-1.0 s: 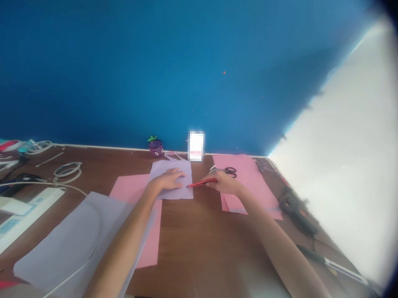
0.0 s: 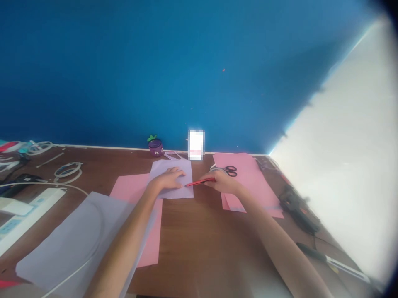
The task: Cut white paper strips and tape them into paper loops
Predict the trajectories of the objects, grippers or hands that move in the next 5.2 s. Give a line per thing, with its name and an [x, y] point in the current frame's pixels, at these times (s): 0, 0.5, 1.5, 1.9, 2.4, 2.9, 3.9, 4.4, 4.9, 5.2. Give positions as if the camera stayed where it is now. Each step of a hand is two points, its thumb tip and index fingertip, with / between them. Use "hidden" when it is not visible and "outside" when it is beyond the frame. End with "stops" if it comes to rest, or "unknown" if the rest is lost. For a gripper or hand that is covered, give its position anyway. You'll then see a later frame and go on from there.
red utility knife: [201, 181] [206, 181] [210, 172] [208, 170] [200, 172] [197, 172] [217, 165] [232, 159] [246, 154] [245, 165]
wide lavender paper strip: hidden hidden hidden hidden hidden hidden [205, 190] [242, 181] [278, 171] [278, 171]
left hand: [183, 186]/[185, 176] [182, 187]/[185, 176] [186, 191]/[186, 177] [190, 184]/[188, 176] [184, 186]/[188, 177] [190, 181]/[188, 177] [188, 183]/[188, 178] [183, 175]/[181, 168] [177, 174]/[173, 165] [174, 172]/[170, 167]
right hand: [206, 182]/[200, 182] [213, 182]/[204, 182] [218, 174]/[211, 174] [218, 178]/[213, 175] [202, 180]/[203, 181] [192, 183]/[196, 184] [224, 174]/[224, 176] unknown

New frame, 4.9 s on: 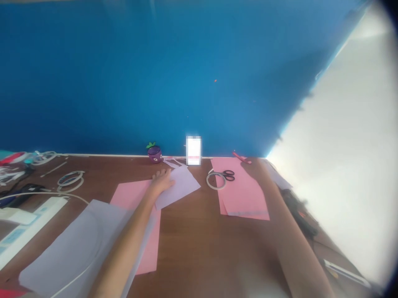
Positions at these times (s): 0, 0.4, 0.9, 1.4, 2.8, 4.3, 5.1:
red utility knife: [242, 159] [242, 170] [240, 172] hidden [197, 182] [196, 183] [200, 187]
small lavender paper sheet: [177, 185] [177, 188] [180, 197] [192, 196] [192, 207] stops
left hand: [176, 180]/[172, 172] [173, 179]/[169, 173] [168, 189]/[163, 186] [193, 186]/[191, 177] [186, 181]/[192, 178] stops
right hand: [243, 165]/[243, 163] [241, 169]/[244, 170] [240, 174]/[244, 174] unknown

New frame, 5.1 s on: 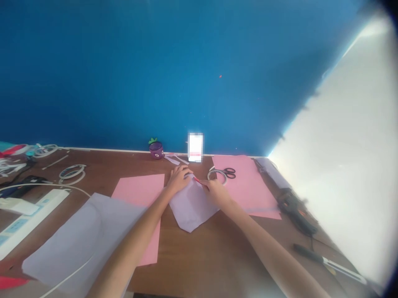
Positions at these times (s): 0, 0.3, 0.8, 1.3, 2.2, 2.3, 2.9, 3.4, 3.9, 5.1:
red utility knife: [201, 183] [202, 185] [206, 190] [211, 197] [221, 214] [221, 213] [225, 222] [228, 207] [205, 167] [195, 167]
right hand: [206, 185]/[201, 187] [209, 189]/[202, 190] [212, 194]/[203, 187] [220, 203]/[209, 196] [233, 224]/[219, 214] [233, 225]/[219, 214] [238, 237]/[223, 222] [238, 215]/[228, 205] [202, 175]/[202, 174] [192, 173]/[194, 176]

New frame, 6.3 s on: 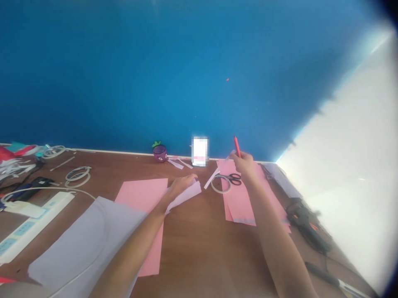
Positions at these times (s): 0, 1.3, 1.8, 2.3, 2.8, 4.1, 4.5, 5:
red utility knife: [238, 148] [227, 145] [225, 145] [224, 151] [211, 155] [202, 174] [199, 188] [199, 188]
small lavender paper sheet: [184, 194] [183, 205] stops
narrow lavender paper strip: [213, 175] [210, 162] [210, 163] [203, 167] [200, 169] [194, 155] [190, 156] [188, 160]
left hand: [194, 184]/[197, 179] [206, 160]/[210, 169] [205, 166]/[207, 173] [193, 171]/[193, 175] [199, 166]/[203, 168] [197, 156]/[202, 160] [193, 154]/[199, 156] [187, 150]/[193, 150]
right hand: [232, 154]/[234, 158] [221, 156]/[221, 158] [222, 154]/[224, 159] [221, 160]/[222, 162] [207, 162]/[209, 166] [205, 177]/[204, 176] [206, 180]/[206, 180] [236, 177]/[235, 173]

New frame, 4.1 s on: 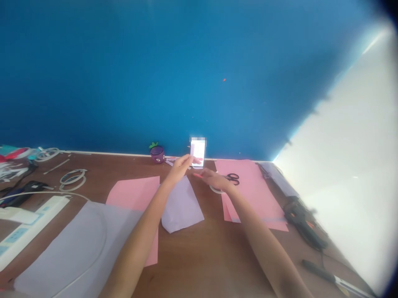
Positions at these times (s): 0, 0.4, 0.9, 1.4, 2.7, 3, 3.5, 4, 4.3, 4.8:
red utility knife: [200, 175] [198, 190] stops
narrow lavender paper strip: [192, 156] [188, 157] [186, 161] [186, 162] [191, 164] [193, 164] [193, 166] [194, 167] [194, 165] [194, 163]
black-handled scissors: [228, 178] [228, 178] [228, 178] [227, 177] [201, 161] [196, 163] [196, 163] [197, 163] [198, 162] [203, 157]
left hand: [195, 157]/[200, 161] [191, 155]/[197, 157] [184, 151]/[191, 151] [185, 151]/[191, 151] [191, 155]/[189, 154] [191, 155]/[191, 157] [192, 157]/[190, 157] [193, 158]/[191, 159] stops
right hand: [204, 178]/[202, 177] [204, 181]/[204, 181] [234, 177]/[233, 173] [229, 179]/[227, 176] [203, 168]/[198, 161] [200, 170]/[195, 161] [199, 171]/[195, 161] [201, 170]/[195, 161] [203, 169]/[196, 160] [205, 164]/[203, 156]

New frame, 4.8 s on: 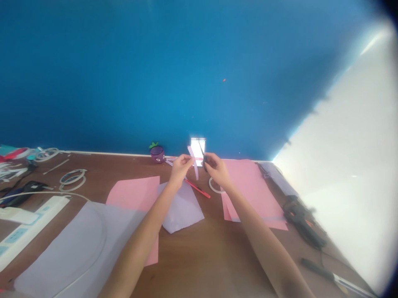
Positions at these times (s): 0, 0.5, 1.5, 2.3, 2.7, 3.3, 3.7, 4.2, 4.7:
narrow lavender paper strip: [194, 162] [199, 172] [198, 172] [194, 164] [190, 155] stops
black-handled scissors: [203, 156] [206, 156] [212, 153] [206, 158] [196, 166] [193, 167] stops
left hand: [195, 159]/[193, 160] [201, 169]/[201, 171] [202, 166]/[204, 166] [195, 159]/[195, 150] [190, 155]/[186, 144] [189, 155]/[184, 141] [188, 155]/[184, 140] [187, 155]/[183, 140] [190, 156]/[185, 142]
right hand: [205, 163]/[203, 155] [204, 164]/[208, 155] [208, 159]/[212, 152] [205, 162]/[206, 157] [194, 171]/[194, 164] [190, 175]/[190, 168] stops

